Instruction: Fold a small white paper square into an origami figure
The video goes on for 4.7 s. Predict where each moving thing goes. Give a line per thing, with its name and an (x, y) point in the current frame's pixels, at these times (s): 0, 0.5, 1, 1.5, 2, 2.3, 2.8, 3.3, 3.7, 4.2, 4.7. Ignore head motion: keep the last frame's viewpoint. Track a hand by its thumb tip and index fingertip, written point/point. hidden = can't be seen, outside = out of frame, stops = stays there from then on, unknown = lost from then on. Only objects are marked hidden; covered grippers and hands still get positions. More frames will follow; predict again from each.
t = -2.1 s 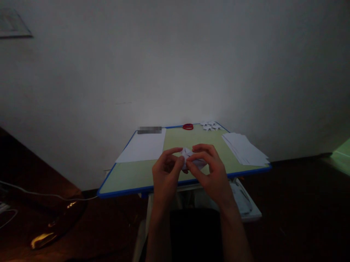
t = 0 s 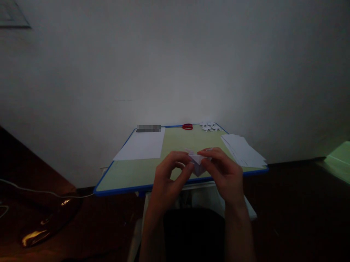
small white folded origami paper: (196, 162) (193, 162) (194, 161) (193, 162) (195, 162) (194, 161) (188, 163) (187, 162) (183, 164) (181, 167) (182, 169)
left hand: (192, 167)/(192, 164) (188, 162)/(185, 163) (189, 158)/(184, 151) (189, 159)/(185, 151) (191, 160)/(185, 151) (191, 161)/(189, 155) (186, 158)/(185, 156) (183, 157)/(182, 157) (185, 157)/(179, 154) stops
right hand: (203, 161)/(200, 155) (199, 161)/(198, 157) (199, 160)/(200, 155) (199, 161)/(201, 156) (200, 160)/(203, 151) (200, 161)/(202, 148) (196, 163)/(197, 154) (196, 171)/(196, 168) (192, 170)/(193, 173) (191, 167)/(186, 161) (194, 167)/(188, 162)

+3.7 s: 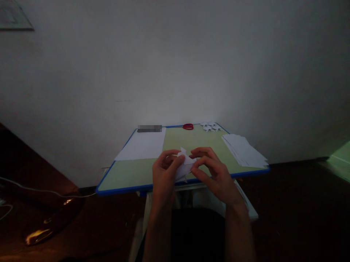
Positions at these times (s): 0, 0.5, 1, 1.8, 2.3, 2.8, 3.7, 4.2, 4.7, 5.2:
small white folded origami paper: (184, 164) (182, 167) (183, 168) (192, 172) (198, 182) (201, 182) (202, 185) (203, 185) (204, 185) (207, 184)
left hand: (186, 156)/(180, 153) (181, 155)/(180, 153) (184, 156)/(182, 153) (188, 173)/(189, 154) (193, 170)/(196, 165) (193, 171)/(198, 167) (194, 174)/(201, 168) (193, 174)/(200, 167) (192, 171)/(199, 167) (193, 169)/(198, 165)
right hand: (193, 169)/(194, 173) (192, 167)/(187, 160) (194, 167)/(189, 161) (203, 168)/(203, 161) (207, 174)/(210, 167) (209, 177)/(211, 170) (212, 178)/(213, 171) (211, 178)/(212, 171) (212, 174)/(212, 165) (213, 171)/(212, 166)

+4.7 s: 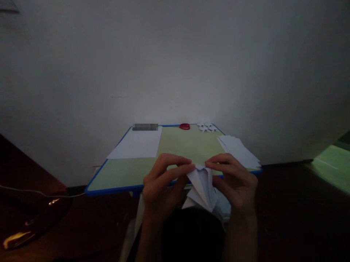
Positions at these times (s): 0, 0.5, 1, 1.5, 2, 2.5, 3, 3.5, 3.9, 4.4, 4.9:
small white folded origami paper: (201, 188) (204, 187) (203, 184) (206, 186) (204, 187) (201, 186) (198, 182) (203, 159) (193, 161) (191, 159) (188, 160)
left hand: (189, 172)/(196, 169) (190, 171)/(195, 167) (190, 170)/(197, 167) (192, 172)/(198, 173) (196, 178)/(201, 174) (196, 176)/(199, 176) (193, 173)/(196, 175) (192, 170)/(190, 166) (185, 163)/(184, 164) (185, 159)/(182, 161) (184, 157)/(180, 163)
right hand: (209, 176)/(210, 167) (211, 173)/(211, 168) (210, 173)/(207, 168) (209, 171)/(204, 169) (206, 175)/(203, 170) (203, 177)/(200, 172) (199, 173)/(195, 171) (196, 165)/(197, 163) (196, 166)/(197, 153) (192, 162)/(194, 158) (190, 163)/(191, 159)

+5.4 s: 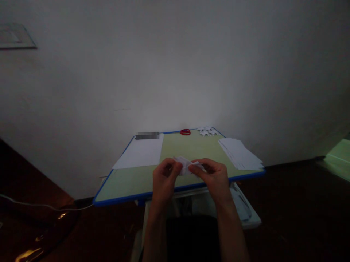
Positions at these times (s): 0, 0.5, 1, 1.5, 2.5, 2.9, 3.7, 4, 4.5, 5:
small white folded origami paper: (186, 165) (184, 167) (184, 168) (184, 171) (183, 167) (183, 170) (183, 174) (185, 174) (182, 168) (182, 158)
left hand: (182, 164)/(180, 169) (179, 167)/(182, 170) (180, 177)/(183, 172) (181, 170)/(183, 170) (184, 170)/(180, 160) (181, 167)/(182, 167) (179, 176)/(183, 174) (183, 177)/(185, 175) (179, 169)/(179, 165) (182, 159)/(179, 155)
right hand: (188, 167)/(190, 165) (185, 170)/(182, 164) (190, 177)/(185, 174) (189, 172)/(185, 169) (184, 167)/(183, 162) (186, 166)/(184, 166) (188, 175)/(182, 174) (190, 178)/(182, 173) (185, 168)/(182, 164) (183, 159)/(184, 155)

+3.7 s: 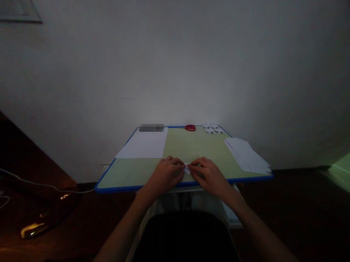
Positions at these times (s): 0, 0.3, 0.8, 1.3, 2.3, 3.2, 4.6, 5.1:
small white folded origami paper: (186, 170) (188, 170) (185, 164) (188, 154) (188, 156) (185, 155) (184, 153) (186, 152)
left hand: (183, 172)/(187, 170) (187, 173)/(188, 171) (183, 165)/(183, 160) (188, 154)/(184, 150) (186, 151)/(186, 153) (184, 149)/(183, 155) (186, 147)/(186, 161) (188, 147)/(187, 163)
right hand: (192, 172)/(186, 169) (193, 174)/(186, 169) (188, 164)/(186, 160) (189, 154)/(190, 151) (188, 152)/(187, 155) (188, 151)/(187, 156) (188, 148)/(189, 158) (191, 149)/(191, 161)

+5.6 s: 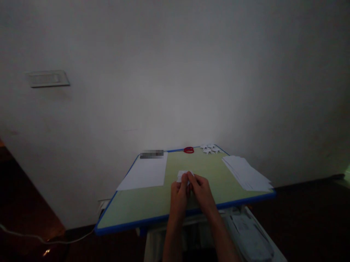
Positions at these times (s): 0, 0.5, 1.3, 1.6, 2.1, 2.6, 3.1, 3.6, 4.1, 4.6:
small white folded origami paper: (185, 178) (183, 178) (185, 179) (185, 182) (185, 183) (189, 181) stops
left hand: (188, 174)/(187, 193) (183, 173)/(183, 191) (186, 172)/(188, 187) (185, 173)/(187, 184) (185, 174)/(188, 184) (185, 172)/(187, 189) stops

